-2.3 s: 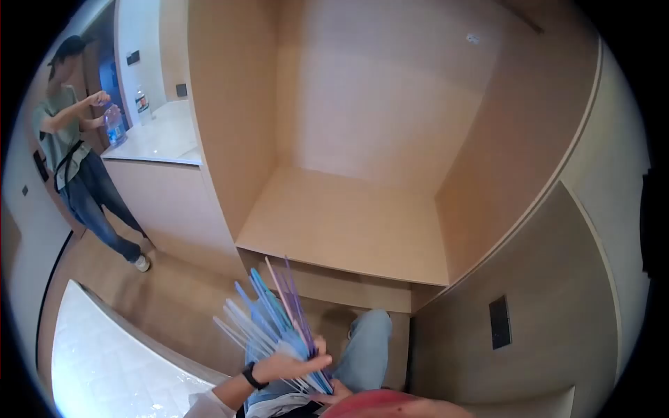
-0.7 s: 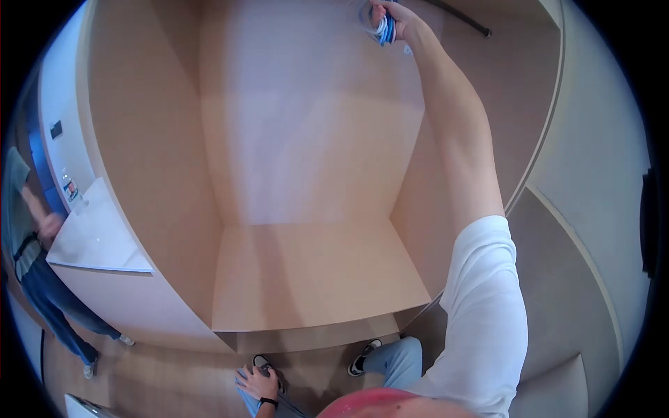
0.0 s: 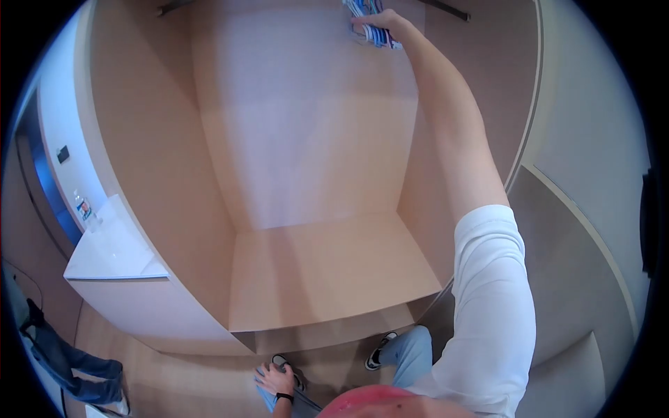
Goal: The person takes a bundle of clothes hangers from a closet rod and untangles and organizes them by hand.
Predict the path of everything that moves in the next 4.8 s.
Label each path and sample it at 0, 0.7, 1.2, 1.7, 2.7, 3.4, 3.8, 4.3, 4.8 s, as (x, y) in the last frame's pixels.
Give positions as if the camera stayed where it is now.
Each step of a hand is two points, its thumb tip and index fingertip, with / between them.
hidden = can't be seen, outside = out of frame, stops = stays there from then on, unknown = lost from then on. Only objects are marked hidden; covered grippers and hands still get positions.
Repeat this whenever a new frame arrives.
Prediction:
bundle of colored clothes hangers: (370, 21) (353, 18) (374, 23) (370, 21) (370, 20) (340, 24) (342, 16) (338, 9) (339, 19)
left hand: (285, 367)/(277, 368) (282, 361)/(274, 365) (279, 361)/(272, 364) (277, 359)/(263, 358) (276, 362)/(270, 366) stops
right hand: (355, 22)/(369, 25) (382, 14)/(389, 18) (397, 8)/(404, 12) (376, 19)/(379, 16) (386, 29)/(396, 27) (343, 24)/(357, 34) (343, 19)/(365, 27) (333, 24)/(354, 31) (334, 41)/(349, 47)

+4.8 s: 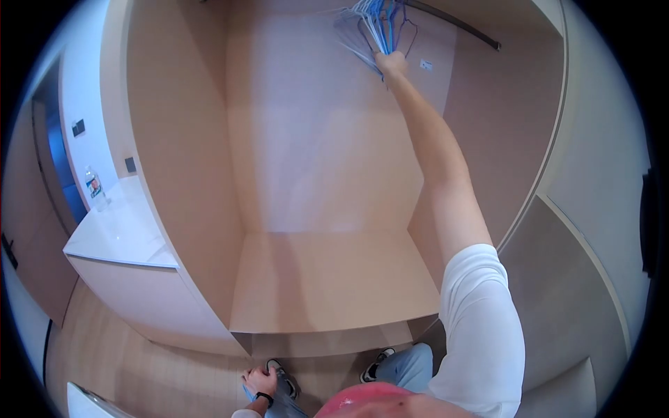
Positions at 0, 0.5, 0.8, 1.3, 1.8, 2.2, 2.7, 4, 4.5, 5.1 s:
bundle of colored clothes hangers: (380, 33) (376, 36) (378, 40) (375, 29) (384, 35) (372, 207) (380, 317) (365, 285) stops
left hand: (271, 368)/(267, 374) (271, 369)/(267, 375) (271, 368)/(267, 374) (272, 368)/(268, 373) (272, 368)/(268, 373) (270, 371)/(266, 375) (271, 381)/(268, 381) (282, 393)/(280, 393) (318, 390)/(315, 390) (341, 327)/(333, 311)
right hand: (374, 54)/(387, 62) (375, 55)/(383, 64) (377, 50)/(379, 57) (372, 34)/(385, 43) (372, 51)/(380, 66) (385, 219)/(385, 225) (421, 311)/(419, 303) (358, 358)/(362, 349) outside outside

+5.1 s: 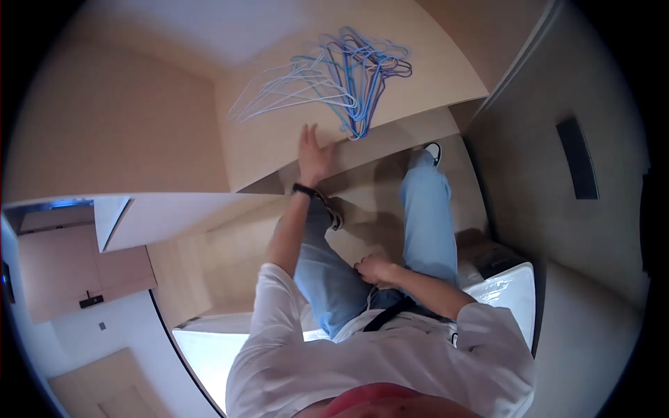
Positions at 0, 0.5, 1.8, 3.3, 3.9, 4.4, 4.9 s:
white wire hanger: (287, 94) (289, 96) (344, 249) (268, 292) (299, 264) (305, 279) (292, 292)
white wire hanger: hidden hidden (278, 125) (278, 125) (278, 125) (292, 113) (267, 166)
left hand: (332, 143)/(314, 125) (301, 95)/(290, 84) (374, 297)/(374, 282) (312, 329)/(303, 279) (306, 288)/(300, 254) (312, 294)/(315, 272) (302, 290)/(303, 276)
right hand: (363, 278)/(360, 270) (360, 279)/(361, 270) (371, 277)/(358, 265) (349, 191)/(345, 184) (351, 170)/(351, 162) (319, 117)/(321, 110) (332, 193)/(318, 181)

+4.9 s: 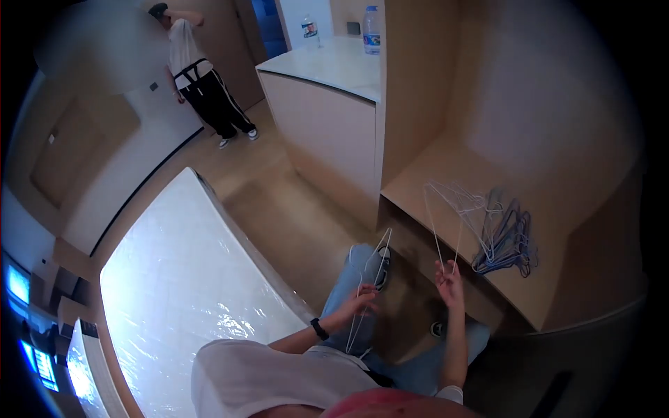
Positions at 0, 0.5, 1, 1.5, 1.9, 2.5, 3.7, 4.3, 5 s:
white wire hanger: (366, 287) (380, 288) (365, 269) (395, 279) (375, 268) (375, 291) (383, 278) (373, 284) (360, 328)
white wire hanger: (447, 219) (398, 282) (381, 267) (403, 281) (382, 269) (380, 289) (389, 272) (367, 289) (368, 322)
white wire hanger: (473, 214) (473, 214) (473, 214) (473, 214) (473, 214) (473, 214) (461, 208) (457, 236) (365, 318)
left hand: (372, 295)/(375, 289) (391, 310)/(388, 290) (378, 296)/(376, 274) (394, 288)/(393, 266) (380, 270)/(381, 262) (410, 310)/(420, 275) (387, 267)/(385, 297) (386, 268)/(394, 249) (403, 329)/(406, 316)
right hand: (446, 276)/(449, 261) (385, 340)/(380, 337) (367, 348)/(365, 338) (371, 353)/(372, 354) (376, 342)/(376, 342) (385, 345)/(384, 346) (480, 236)/(489, 233) (463, 287)/(460, 293) (401, 349)/(405, 336)

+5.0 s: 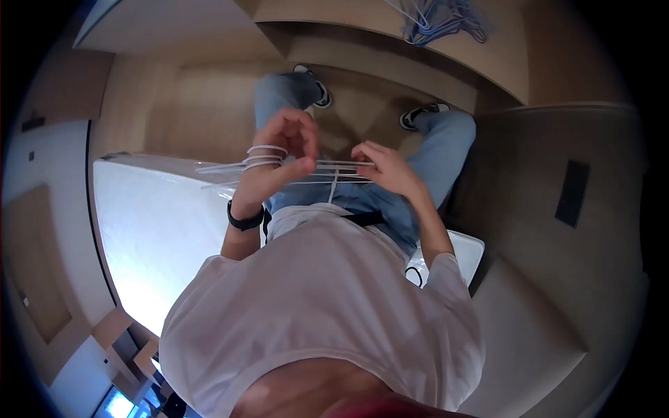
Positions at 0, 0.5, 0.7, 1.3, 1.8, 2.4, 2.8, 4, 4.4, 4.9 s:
white wire hanger: (280, 182) (275, 164) (271, 161) (277, 197) (277, 153) (272, 165) (277, 177) (220, 124) (242, 170) (165, 142)
white wire hanger: (280, 170) (276, 159) (272, 156) (278, 191) (277, 150) (273, 162) (277, 172) (222, 118) (242, 161) (164, 140)
white wire hanger: (282, 164) (277, 155) (275, 151) (281, 187) (279, 149) (277, 165) (282, 169) (232, 122) (246, 160) (176, 136)
white wire hanger: hidden hidden hidden outside outside outside (395, 31) (217, 90) (230, 141) (156, 137)
left hand: (315, 160)/(313, 139) (346, 187)/(346, 169) (319, 235)/(350, 212) (316, 204)/(319, 205) (291, 139)/(295, 158) (269, 146)/(272, 151) (278, 145)/(283, 138) (234, 130)/(218, 86) (149, 144)/(147, 103) (163, 125)/(129, 132)
right hand: (358, 173)/(354, 155) (326, 209)/(322, 191) (322, 215)/(313, 201) (337, 195)/(324, 186) (418, 16)/(423, 14) (421, 22)/(427, 28) (419, 77)/(418, 91) (340, 161)/(347, 156) (353, 174)/(356, 163) (354, 173)/(357, 161)

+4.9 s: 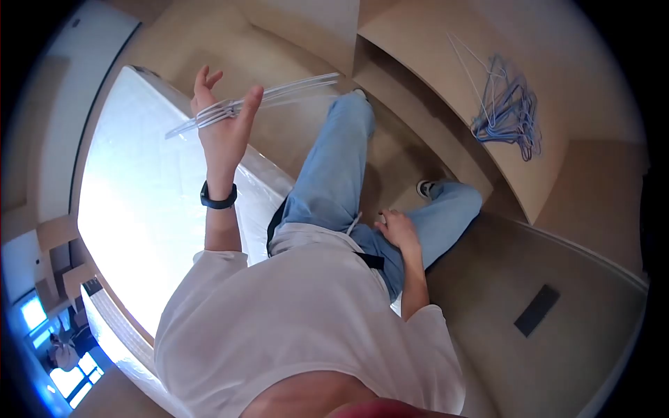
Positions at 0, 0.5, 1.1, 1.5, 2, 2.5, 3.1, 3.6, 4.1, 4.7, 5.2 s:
white wire hanger: (246, 108) (336, 176) (238, 110) (349, 188) (338, 177) (345, 149) (296, 176) (292, 148) (307, 175) (321, 184) (313, 184)
white wire hanger: (246, 104) (337, 162) (239, 104) (354, 185) (341, 172) (346, 145) (296, 172) (295, 139) (308, 169) (321, 177) (319, 180)
white wire hanger: (246, 101) (338, 148) (240, 99) (358, 180) (344, 169) (349, 141) (296, 168) (296, 133) (308, 164) (320, 168) (323, 177)
white wire hanger: (246, 98) (343, 138) (247, 92) (365, 181) (362, 163) (373, 106) (269, 152) (267, 133) (284, 166) (312, 168) (321, 189)
white wire hanger: (476, 78) (476, 78) (476, 78) (476, 78) (476, 78) (476, 78) (468, 66) (487, 99) (387, 114) (355, 163) (329, 165)
left hand: (258, 89)/(211, 68) (257, 89)/(294, 70) (307, 87)/(317, 94) (236, 88)/(254, 129) (342, 131)/(337, 158) (370, 166)/(352, 181) (322, 135)/(326, 160) (368, 136)/(362, 150) (360, 164)/(345, 173) (325, 138)/(333, 124) (341, 157)/(345, 174)
right hand: (376, 223)/(382, 213) (369, 227)/(373, 219) (382, 219)/(385, 212) (371, 218)/(374, 210) (385, 213)/(389, 208) (482, 120)/(490, 115) (489, 117)/(494, 122) (481, 139)/(482, 138) (417, 184)/(426, 198) (405, 221)/(411, 237) (382, 227)/(396, 201)

